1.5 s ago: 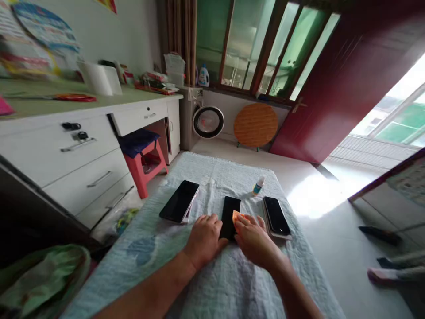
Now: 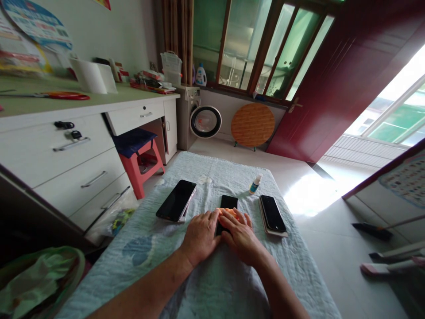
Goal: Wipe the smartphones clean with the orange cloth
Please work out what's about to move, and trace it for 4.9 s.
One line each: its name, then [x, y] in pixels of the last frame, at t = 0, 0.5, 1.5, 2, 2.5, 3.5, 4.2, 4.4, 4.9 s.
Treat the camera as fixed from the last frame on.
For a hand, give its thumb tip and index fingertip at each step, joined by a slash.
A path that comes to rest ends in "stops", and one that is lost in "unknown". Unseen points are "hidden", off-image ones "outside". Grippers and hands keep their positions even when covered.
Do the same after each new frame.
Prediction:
orange cloth: [230, 214] [230, 215] [228, 217] [223, 226] [230, 227] [226, 218] [230, 214] [227, 216] [232, 210]
left hand: [220, 234]/[220, 212] [221, 236]/[220, 212] [221, 235]/[220, 215] [219, 232]/[219, 215] [221, 236]/[219, 217] [221, 235]/[221, 221] stops
right hand: [224, 233]/[217, 216] [226, 232]/[221, 215] [226, 235]/[220, 218] [223, 241]/[212, 230] [233, 242]/[220, 232] [221, 239]/[217, 224] [229, 227]/[224, 219] [226, 233]/[218, 221] [230, 228]/[227, 214]

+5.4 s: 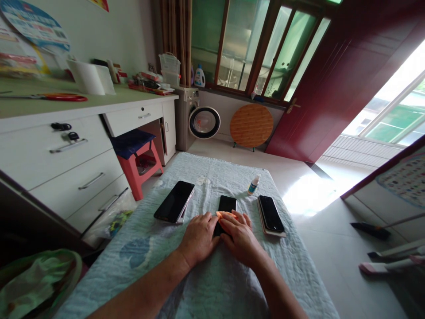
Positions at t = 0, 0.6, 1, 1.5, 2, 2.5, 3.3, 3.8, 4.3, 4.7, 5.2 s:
orange cloth: [223, 215] [225, 207] [222, 200] [225, 198] [227, 195] [234, 200] [234, 223] [234, 234] [234, 223] [235, 206] [234, 200]
right hand: [224, 235]/[215, 220] [222, 220]/[218, 210] [220, 209]/[217, 200] [223, 207]/[220, 198] [225, 202]/[222, 196] [232, 208]/[231, 199] [231, 240]/[227, 227] [228, 254]/[226, 236] [227, 238]/[228, 222] [228, 217]/[232, 206] [228, 205]/[231, 197]

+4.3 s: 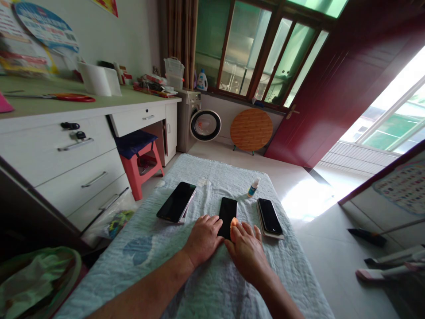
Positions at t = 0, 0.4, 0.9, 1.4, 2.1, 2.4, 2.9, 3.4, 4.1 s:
orange cloth: [234, 224] [235, 208] [234, 202] [223, 197] [218, 204] [218, 207] [226, 225] [229, 224] [224, 229]
right hand: [227, 239]/[228, 223] [228, 218]/[232, 208] [228, 207]/[231, 199] [219, 205]/[219, 197] [220, 210]/[213, 207] [219, 216]/[211, 211] [214, 239]/[204, 237] [214, 242]/[207, 238] [225, 241]/[217, 234]

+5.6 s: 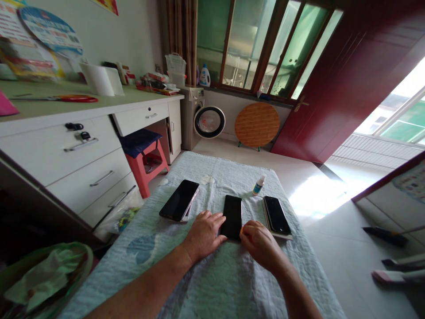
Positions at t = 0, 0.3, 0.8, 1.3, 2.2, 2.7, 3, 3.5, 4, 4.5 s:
orange cloth: [242, 231] [241, 233] [241, 232] [241, 232] [241, 234] [241, 227] [240, 221] [230, 221] [234, 233] [235, 238]
right hand: [242, 233]/[245, 244] [242, 233]/[244, 244] [240, 232]/[242, 241] [240, 232]/[242, 241] [241, 235]/[243, 244] [241, 228]/[238, 231] [237, 233]/[235, 227] [233, 241]/[224, 232] [239, 243]/[232, 247] [240, 246]/[232, 250]

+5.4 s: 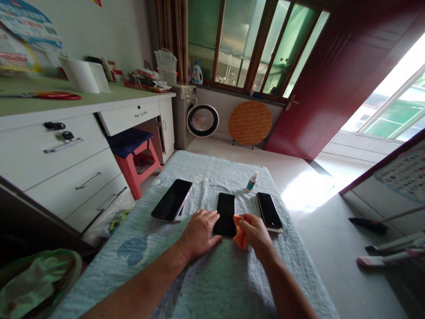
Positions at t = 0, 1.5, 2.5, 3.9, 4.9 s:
orange cloth: [240, 231] [233, 224] [223, 216] [225, 214] [227, 214]
left hand: [220, 238]/[221, 216] [217, 226]/[218, 211] [222, 234]/[218, 210] stops
right hand: [236, 218]/[234, 223] [235, 215]/[230, 213] [220, 230]/[215, 223] [219, 230]/[220, 210] [221, 216]/[222, 205]

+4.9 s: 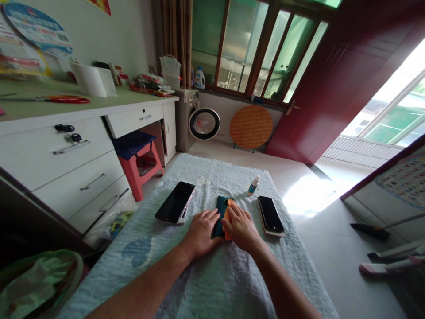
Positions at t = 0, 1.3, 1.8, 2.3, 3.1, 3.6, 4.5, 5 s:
right hand: [223, 219]/[224, 208] [228, 212]/[226, 203] [226, 206]/[225, 199] [223, 212]/[223, 199] [223, 212]/[223, 201] [222, 212]/[218, 207] [222, 212]/[219, 206] [227, 207]/[226, 201]

